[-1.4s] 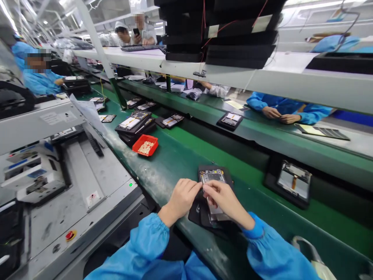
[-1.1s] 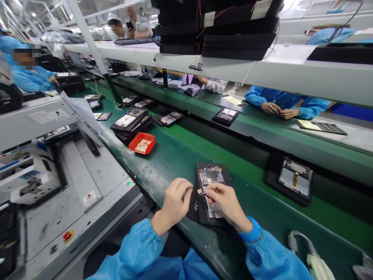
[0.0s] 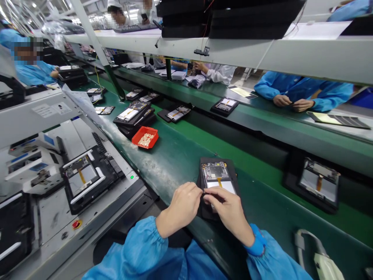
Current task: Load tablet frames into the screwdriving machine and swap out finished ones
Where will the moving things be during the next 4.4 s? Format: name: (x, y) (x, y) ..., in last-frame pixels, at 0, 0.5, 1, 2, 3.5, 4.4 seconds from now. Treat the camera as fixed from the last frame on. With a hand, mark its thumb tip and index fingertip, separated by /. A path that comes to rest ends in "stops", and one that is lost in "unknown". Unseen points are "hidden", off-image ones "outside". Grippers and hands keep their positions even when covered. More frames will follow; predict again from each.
left hand: (200, 194)/(202, 198) (190, 185)/(193, 189) unknown
right hand: (206, 194)/(204, 193) (206, 192)/(206, 192) (228, 188)/(226, 189) (232, 209)/(227, 209) (239, 222)/(230, 219) (241, 224)/(229, 212)

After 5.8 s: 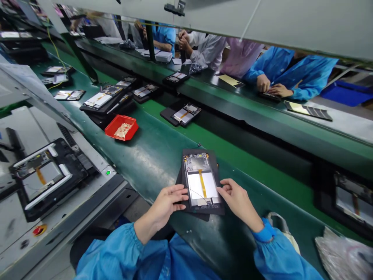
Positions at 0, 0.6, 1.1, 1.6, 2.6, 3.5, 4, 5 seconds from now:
tablet frame with yellow ribbon cable: (201, 180) (203, 178) (40, 217) outside (20, 169) (22, 174) stops
tablet frame with yellow ribbon cable: (40, 175) (40, 175) (40, 175) (41, 162) (86, 120) hidden hidden (202, 181)
left hand: (184, 194)/(184, 186) (199, 195)/(199, 192) (12, 254)/(33, 231) outside (17, 177)/(27, 181) (55, 214)/(67, 197) (103, 186)/(110, 174) (186, 196)/(183, 181)
right hand: (219, 187)/(221, 185) (220, 185)/(221, 182) (70, 172)/(75, 172) (15, 175)/(12, 165) (71, 105)/(79, 104) unknown

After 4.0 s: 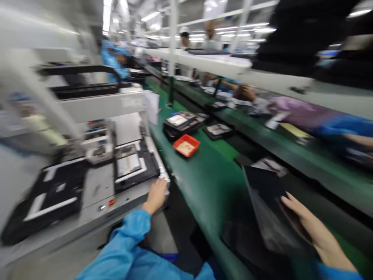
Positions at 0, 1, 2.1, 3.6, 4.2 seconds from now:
tablet frame with yellow ribbon cable: hidden (284, 244) outside stops
tablet frame with yellow ribbon cable: (269, 166) (269, 166) (304, 183) (292, 248) (285, 245)
black foam pad: (256, 241) (267, 245) outside stops
left hand: (163, 190)/(169, 182) (254, 248)/(245, 228) (220, 202)/(222, 200) (257, 231)/(249, 233) (249, 222)/(249, 227)

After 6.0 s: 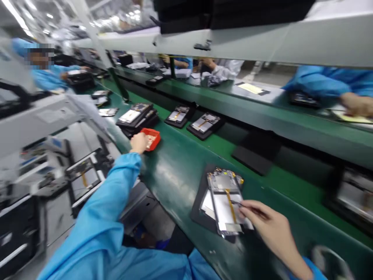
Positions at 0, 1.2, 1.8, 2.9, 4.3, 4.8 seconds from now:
tablet frame with yellow ribbon cable: (83, 179) (83, 179) (83, 179) (83, 179) (83, 179) (77, 173)
tablet frame with yellow ribbon cable: (228, 202) (229, 204) (229, 203) (229, 203) (189, 203) (29, 251)
right hand: (243, 211)/(243, 208) (253, 246)/(242, 241) (253, 247)/(241, 242) (247, 236)/(250, 227) (204, 227)/(205, 229) (68, 180)/(70, 172)

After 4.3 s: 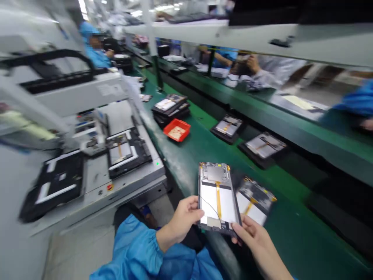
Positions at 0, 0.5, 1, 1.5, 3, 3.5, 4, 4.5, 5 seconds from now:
tablet frame with yellow ribbon cable: (119, 150) (115, 145) (119, 138) (140, 120) (236, 183) outside outside stops
tablet frame with yellow ribbon cable: (218, 198) (85, 194) (91, 171) (112, 146) (118, 152) stops
tablet frame with yellow ribbon cable: (263, 145) (263, 145) (263, 145) (263, 145) (263, 145) (263, 145) (263, 145) (350, 171) outside
black foam pad: (262, 150) (262, 150) (262, 150) (262, 150) (262, 150) (262, 150) (262, 150) (348, 177) outside
left hand: (208, 213)/(207, 203) (72, 211)/(79, 204) (77, 182)/(85, 178) (104, 150)/(109, 151) (155, 174)/(160, 168) unknown
right hand: (231, 223)/(229, 225) (109, 148)/(111, 142) (109, 133)/(113, 129) (143, 111)/(142, 108) (251, 172)/(245, 164) outside (345, 193)/(355, 198) (316, 174)/(323, 179) (350, 188)/(352, 185)

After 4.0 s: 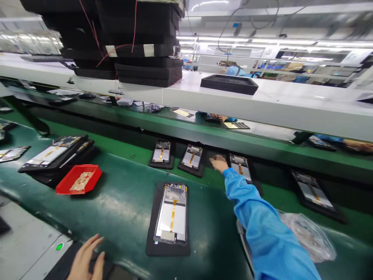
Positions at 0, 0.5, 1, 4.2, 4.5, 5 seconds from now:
tablet frame with yellow ribbon cable: (161, 152) (161, 152) (161, 152) (175, 152) (177, 158) (173, 204)
black foam pad: (161, 156) (161, 156) (161, 156) (176, 155) (178, 162) (174, 208)
right hand: (210, 158)/(214, 158) (197, 154)/(202, 156) (204, 158)/(206, 154) (176, 146)/(181, 148) (180, 156)/(181, 156) (176, 201)/(178, 193)

